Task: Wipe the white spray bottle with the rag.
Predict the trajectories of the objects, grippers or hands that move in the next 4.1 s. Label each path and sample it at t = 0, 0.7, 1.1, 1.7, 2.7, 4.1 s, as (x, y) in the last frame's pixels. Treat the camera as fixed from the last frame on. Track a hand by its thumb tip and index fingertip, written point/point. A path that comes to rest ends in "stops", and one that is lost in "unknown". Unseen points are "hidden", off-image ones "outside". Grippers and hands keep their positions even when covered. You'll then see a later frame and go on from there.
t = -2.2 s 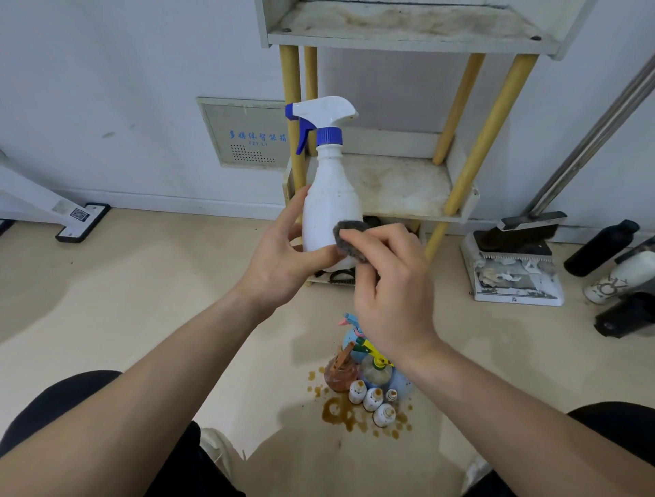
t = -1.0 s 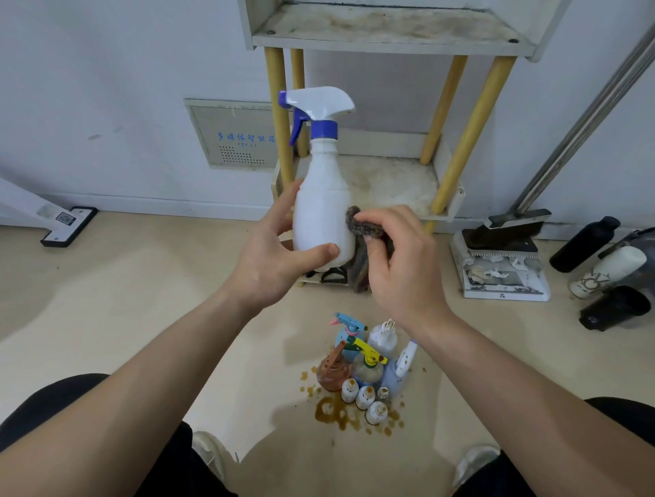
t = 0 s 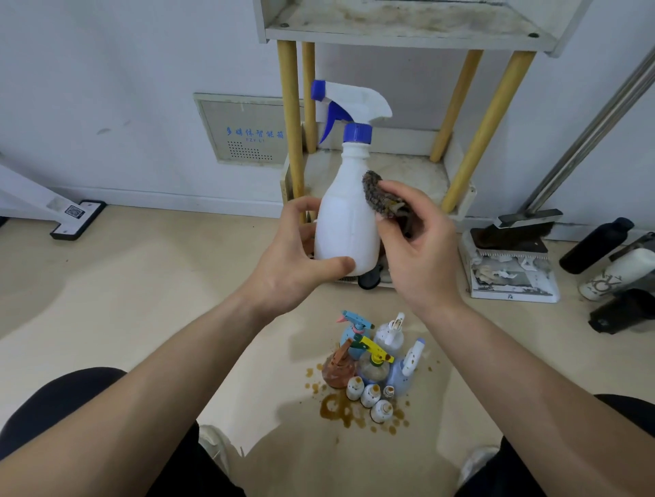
white spray bottle with blue trigger: (350, 193) (347, 184) (368, 192) (330, 238) (341, 244) (347, 256)
dark gray-brown rag: (386, 203) (342, 235) (359, 221) (357, 229) (376, 211) (371, 226)
left hand: (353, 265)/(326, 211) (360, 251)/(320, 193) (361, 268)/(337, 209) (349, 260)/(323, 208) (364, 267)/(341, 209) (365, 285)/(352, 222)
right hand: (387, 216)/(383, 183) (366, 238)/(340, 215) (380, 224)/(356, 205) (375, 236)/(348, 212) (382, 222)/(356, 198) (389, 232)/(356, 217)

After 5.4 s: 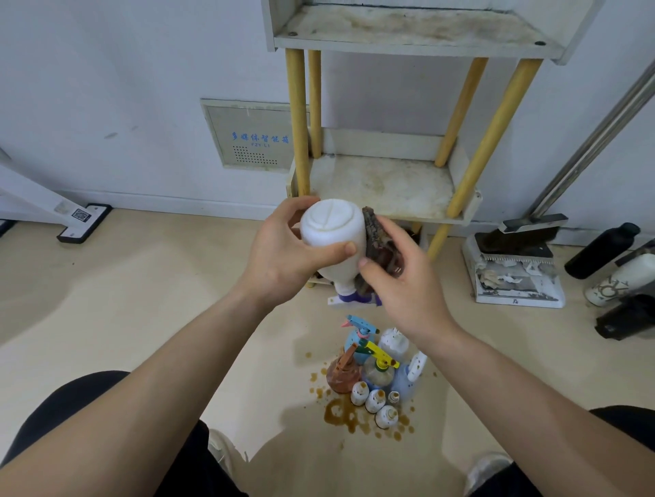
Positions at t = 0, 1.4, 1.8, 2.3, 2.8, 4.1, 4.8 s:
white spray bottle with blue trigger: (338, 251) (336, 204) (352, 191) (348, 194) (360, 199) (373, 198) (369, 202)
dark gray-brown rag: (379, 249) (356, 225) (365, 228) (385, 219) (396, 223) (405, 216) (387, 227)
left hand: (356, 247)/(322, 202) (355, 236)/(299, 208) (365, 259)/(320, 226) (362, 255)/(323, 219) (376, 268)/(334, 222) (366, 253)/(361, 211) (364, 256)/(354, 219)
right hand: (358, 258)/(372, 212) (360, 237)/(362, 194) (366, 246)/(368, 197) (376, 221)/(376, 197) (420, 195)/(378, 194) (382, 211)/(389, 202) (364, 224)/(392, 194)

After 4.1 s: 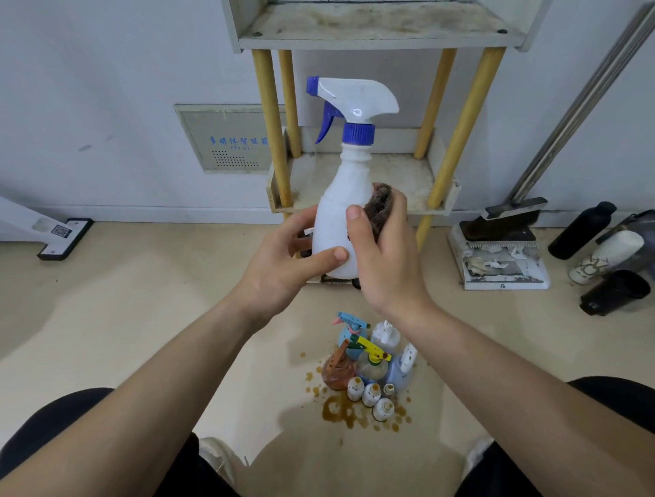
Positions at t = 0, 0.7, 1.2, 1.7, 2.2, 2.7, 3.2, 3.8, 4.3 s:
white spray bottle with blue trigger: (346, 195) (343, 199) (334, 203) (338, 201) (334, 204) (335, 207) (307, 190) (336, 220) (352, 209)
dark gray-brown rag: (379, 210) (362, 223) (356, 222) (371, 219) (364, 215) (361, 215) (349, 237) (363, 215) (357, 215)
left hand: (342, 250)/(336, 208) (341, 253)/(331, 217) (345, 260)/(325, 222) (334, 258)/(329, 222) (349, 264)/(337, 226) (360, 254)/(343, 223) (320, 230)/(318, 214) (349, 268)/(346, 241) (355, 269)/(346, 255)
right hand: (355, 207)/(363, 197) (338, 221)/(366, 189) (340, 217)/(356, 189) (350, 210)/(357, 186) (351, 202)/(345, 195) (344, 209)/(348, 197) (337, 221)/(333, 208) (349, 191)/(360, 175) (333, 211)/(365, 193)

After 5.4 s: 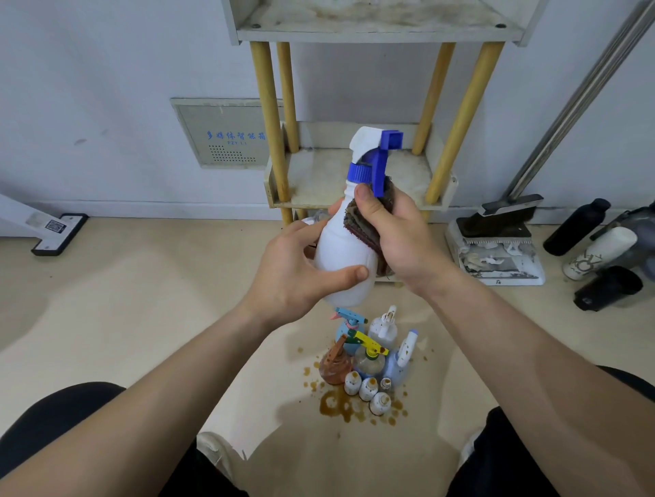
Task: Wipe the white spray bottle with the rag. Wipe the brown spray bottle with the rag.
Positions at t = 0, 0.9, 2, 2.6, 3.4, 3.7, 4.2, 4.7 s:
white spray bottle with blue trigger: (345, 225) (324, 280) (338, 305) (341, 319) (290, 292) (236, 308) (231, 334) (236, 335)
dark gray-brown rag: (364, 222) (339, 262) (352, 281) (342, 283) (314, 275) (292, 276) (280, 313) (282, 316)
left hand: (367, 268)/(354, 231) (311, 195)/(306, 192) (309, 262)/(334, 208) (333, 259)/(307, 236) (288, 234)/(278, 251) (239, 269)/(224, 285) (232, 317)/(227, 321) (231, 319)/(227, 324)
right hand: (354, 185)/(345, 197) (316, 238)/(305, 249) (322, 277)/(318, 283) (309, 287)/(313, 282) (300, 258)/(303, 239) (280, 263)/(288, 265) (270, 302)/(280, 303) (273, 303)/(280, 304)

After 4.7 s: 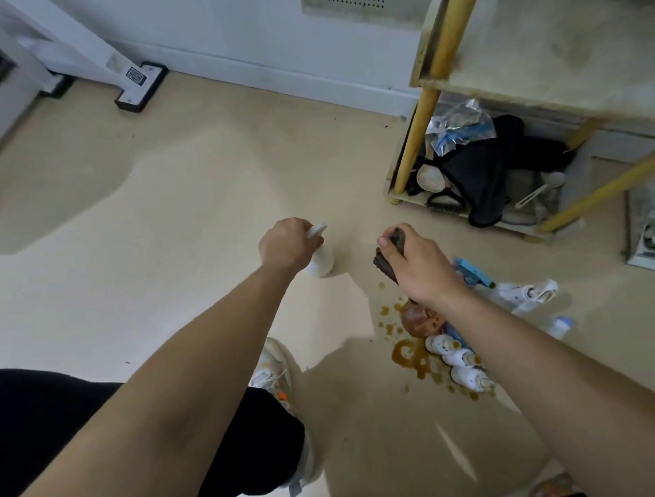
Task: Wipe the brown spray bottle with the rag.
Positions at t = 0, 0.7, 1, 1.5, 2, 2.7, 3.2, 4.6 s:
white spray bottle with blue trigger: (319, 256) (362, 308) stops
dark gray-brown rag: (389, 255) (463, 281) (536, 324) (583, 346) (551, 346) (592, 347) outside outside
translucent brown spray bottle: (421, 318) (421, 318) (421, 318) (421, 318) (430, 316) (414, 300) (505, 226) (530, 239)
left hand: (317, 237)/(310, 240) (502, 247)/(479, 261) (544, 295)/(538, 300) (534, 281)/(529, 285) (461, 330)/(427, 316) (454, 290)/(432, 285) outside outside
right hand: (382, 236)/(387, 237) (455, 254)/(461, 232) (506, 315)/(523, 267) (569, 351)/(590, 341) (549, 355)/(555, 338) (583, 352)/(596, 340) outside outside

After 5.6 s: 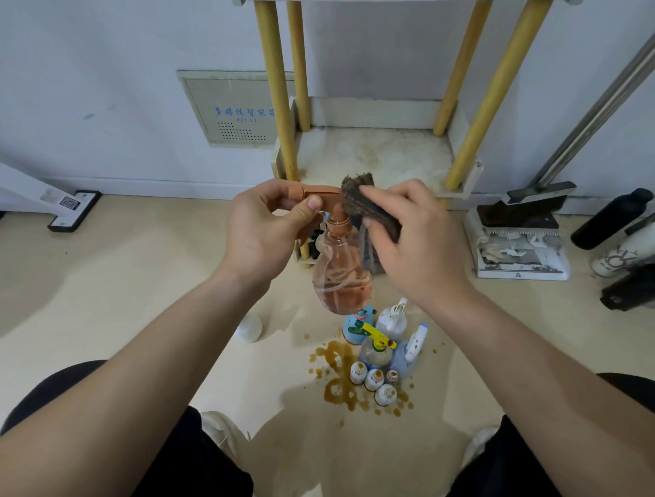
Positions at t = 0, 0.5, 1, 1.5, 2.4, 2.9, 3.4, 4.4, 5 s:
dark gray-brown rag: (366, 205) (363, 228) (376, 245) (354, 258) (346, 237) (349, 223) (361, 220) (356, 240) (335, 232)
translucent brown spray bottle: (341, 256) (336, 252) (340, 259) (324, 261) (325, 255) (330, 248) (339, 251) (339, 263) (315, 247)
left hand: (313, 199)/(310, 196) (317, 189)/(310, 189) (324, 199)/(322, 197) (319, 200)/(316, 199) (315, 190)/(314, 191) (322, 184)/(319, 184) (316, 175)/(324, 176) (365, 189)/(348, 171) (348, 179)/(325, 167)
right hand: (372, 214)/(361, 182) (355, 231)/(358, 216) (372, 231)/(359, 216) (353, 241)/(347, 227) (330, 242)/(349, 201) (307, 240)/(342, 197) (319, 236)/(337, 201) (321, 249)/(326, 193) (306, 247)/(321, 204)

